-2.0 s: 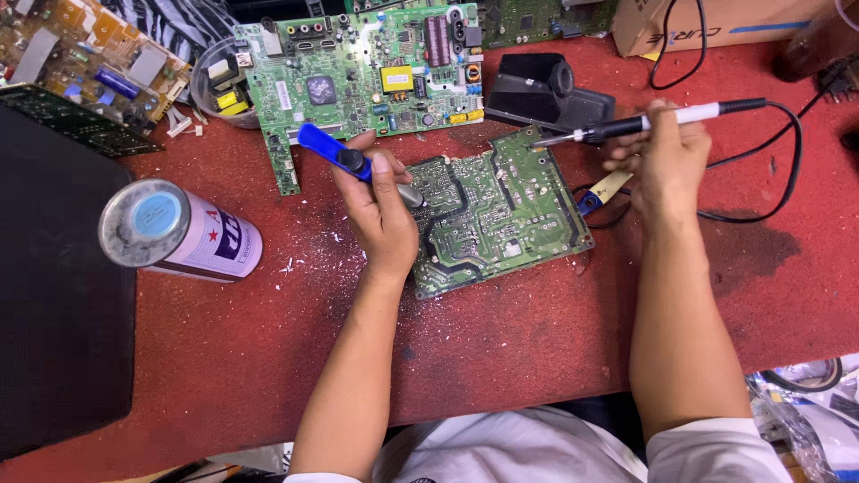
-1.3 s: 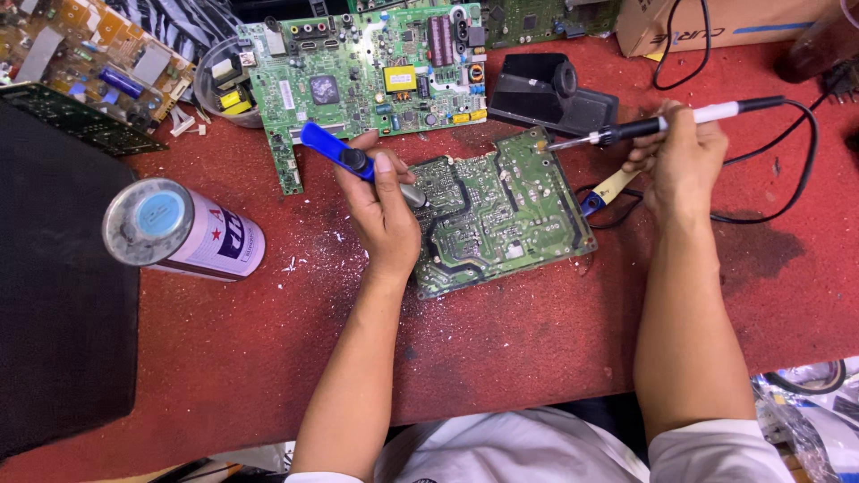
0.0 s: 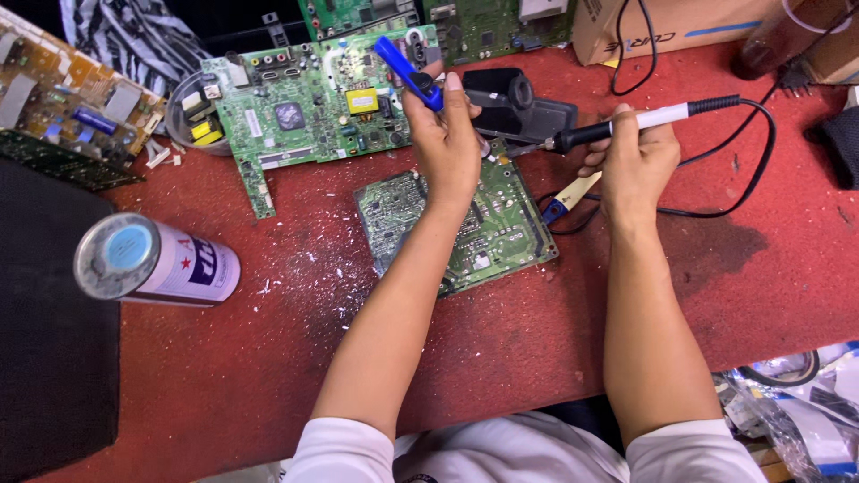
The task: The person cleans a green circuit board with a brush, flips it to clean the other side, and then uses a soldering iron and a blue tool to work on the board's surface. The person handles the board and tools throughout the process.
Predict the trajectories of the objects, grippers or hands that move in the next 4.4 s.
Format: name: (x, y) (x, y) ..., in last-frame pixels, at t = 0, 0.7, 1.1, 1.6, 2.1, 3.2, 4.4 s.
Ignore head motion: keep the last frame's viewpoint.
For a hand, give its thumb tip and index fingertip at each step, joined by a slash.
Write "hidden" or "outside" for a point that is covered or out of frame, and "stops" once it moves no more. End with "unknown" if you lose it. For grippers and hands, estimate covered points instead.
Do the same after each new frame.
blue desoldering pump: (432, 97) (530, 105) (324, 135) (228, 181) (325, 192) (332, 214) (286, 199)
black and white soldering iron: (623, 125) (631, 122) (622, 124) (621, 126) (622, 125) (621, 132) (567, 155)
left hand: (449, 82)/(443, 69) (541, 109)/(541, 89) (277, 134)/(356, 127) (181, 165)/(227, 152) (313, 186)/(331, 158) (334, 211)/(351, 181) (303, 187)/(288, 168)
right hand: (625, 107)/(611, 123) (633, 105)/(619, 122) (622, 108)/(608, 123) (619, 110)/(606, 126) (621, 109)/(607, 126) (621, 115)/(604, 129) (564, 138)/(559, 160)

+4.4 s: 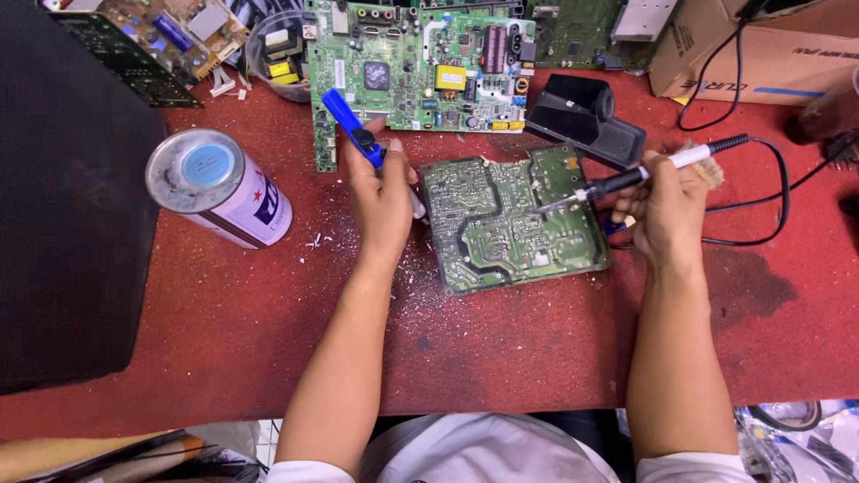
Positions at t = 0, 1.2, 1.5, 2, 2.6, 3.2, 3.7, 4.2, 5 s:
black and white soldering iron: (644, 173) (607, 172) (612, 169) (566, 182) (596, 179) (631, 258) (644, 276) (681, 272) (699, 279)
right hand: (645, 156)/(635, 175) (609, 158)/(596, 164) (613, 158)/(598, 161) (567, 171)/(558, 169) (578, 176)/(573, 169) (635, 246)/(627, 245) (647, 263)/(637, 262) (685, 263)/(675, 265) (707, 268)/(692, 270)

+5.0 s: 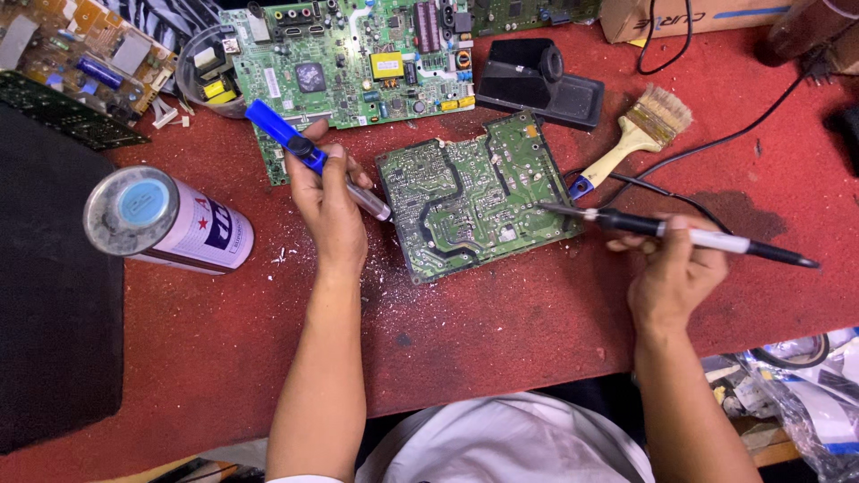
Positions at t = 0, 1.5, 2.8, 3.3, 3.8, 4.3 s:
black and white soldering iron: (671, 231) (636, 249) (633, 249) (621, 220) (606, 217) (556, 241)
right hand: (677, 218)/(663, 223) (637, 235)/(627, 239) (640, 235)/(631, 243) (625, 209)/(611, 215) (611, 207)/(598, 205) (551, 231)/(548, 224)

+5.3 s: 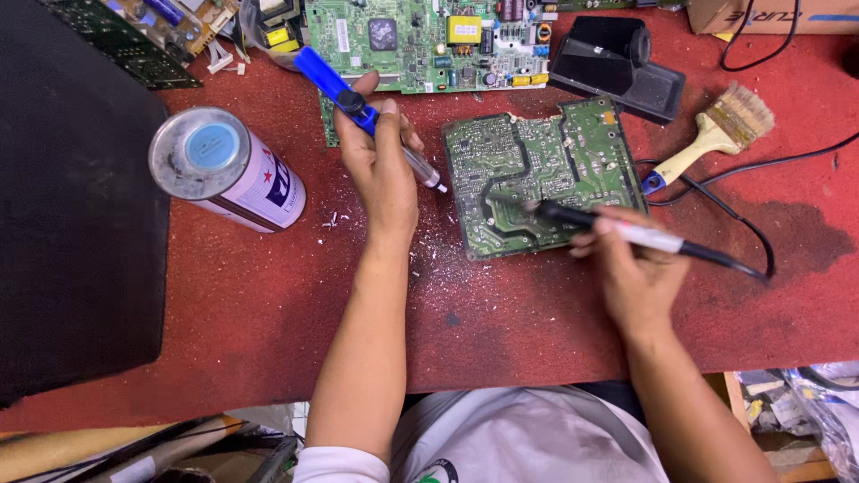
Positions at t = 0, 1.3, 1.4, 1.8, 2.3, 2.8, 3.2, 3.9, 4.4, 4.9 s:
blue desoldering pump: (370, 119) (373, 119) (374, 118) (374, 119) (374, 119) (374, 118) (372, 119) (367, 120) (409, 111) (429, 114)
black and white soldering iron: (611, 227) (635, 232) (619, 235) (626, 234) (656, 217) (625, 219) (621, 221) (629, 220) (615, 221) (619, 221)
left hand: (389, 107)/(374, 79) (394, 109)/(378, 81) (394, 109)/(379, 81) (394, 109)/(379, 82) (395, 110)/(380, 82) (394, 109)/(379, 80) (395, 110)/(379, 80) (382, 109)/(365, 83) (425, 100)/(404, 68) (442, 104)/(424, 76)
right hand: (598, 221)/(598, 208) (629, 220)/(627, 212) (618, 225)/(616, 216) (620, 223)/(617, 217) (649, 207)/(645, 202) (615, 212)/(616, 202) (618, 211)/(618, 203) (622, 212)/(622, 206) (612, 214)/(611, 206) (614, 214)/(614, 208)

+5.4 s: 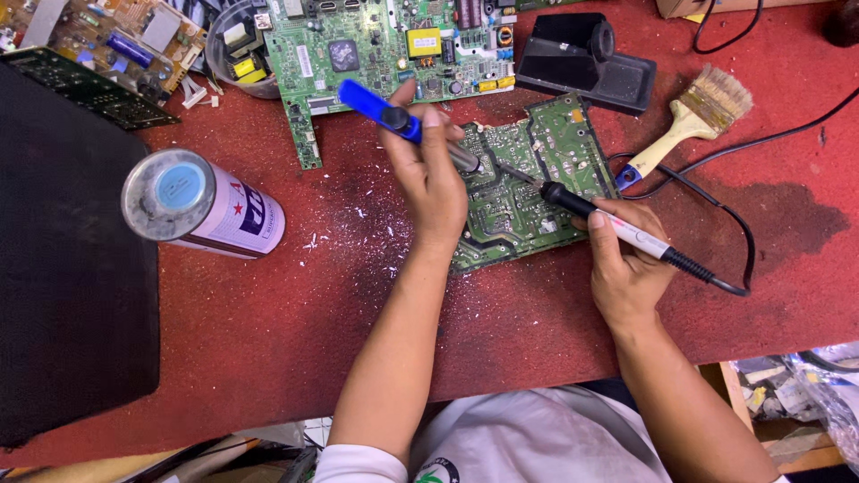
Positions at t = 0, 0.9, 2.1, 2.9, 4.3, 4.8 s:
blue desoldering pump: (409, 126) (408, 126) (528, 121) (307, 138) (372, 131) (373, 130)
black and white soldering iron: (603, 217) (582, 226) (604, 223) (638, 128) (617, 131) (624, 137)
left hand: (428, 118)/(412, 90) (428, 119)/(413, 87) (539, 128)/(527, 71) (293, 125)/(282, 89) (367, 121)/(380, 97) (370, 120)/(384, 97)
right hand: (597, 211)/(599, 203) (576, 222)/(579, 211) (594, 220)/(596, 209) (633, 114)/(620, 118) (613, 113)/(604, 125) (620, 120)/(613, 131)

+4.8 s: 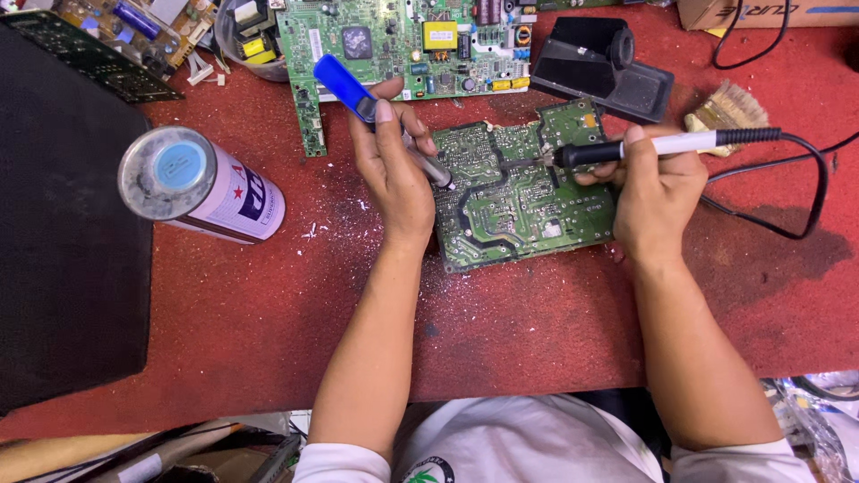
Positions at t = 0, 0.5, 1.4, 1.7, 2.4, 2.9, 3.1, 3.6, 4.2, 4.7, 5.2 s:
blue desoldering pump: (384, 121) (384, 122) (352, 121) (358, 120) (395, 122) (405, 124) (411, 125) (471, 116) (320, 137) (307, 125) (345, 121)
black and white soldering iron: (638, 148) (634, 155) (637, 157) (618, 182) (607, 198) (608, 193) (612, 191) (640, 182) (627, 185) (561, 203) (549, 204)
left hand: (381, 110)/(397, 88) (382, 112)/(398, 90) (347, 110)/(361, 85) (357, 110)/(367, 85) (416, 114)/(396, 84) (423, 117)/(405, 86) (430, 117)/(413, 86) (496, 122)/(491, 105) (284, 129)/(338, 133) (289, 112)/(279, 88) (324, 108)/(323, 77)
right hand: (636, 130)/(627, 140) (625, 138)/(618, 151) (632, 139)/(624, 149) (608, 165)/(603, 170) (592, 181)/(593, 186) (595, 176)/(595, 181) (601, 172)/(597, 181) (630, 162)/(626, 172) (616, 168)/(611, 173) (548, 196)/(549, 186) (534, 200)/(535, 190)

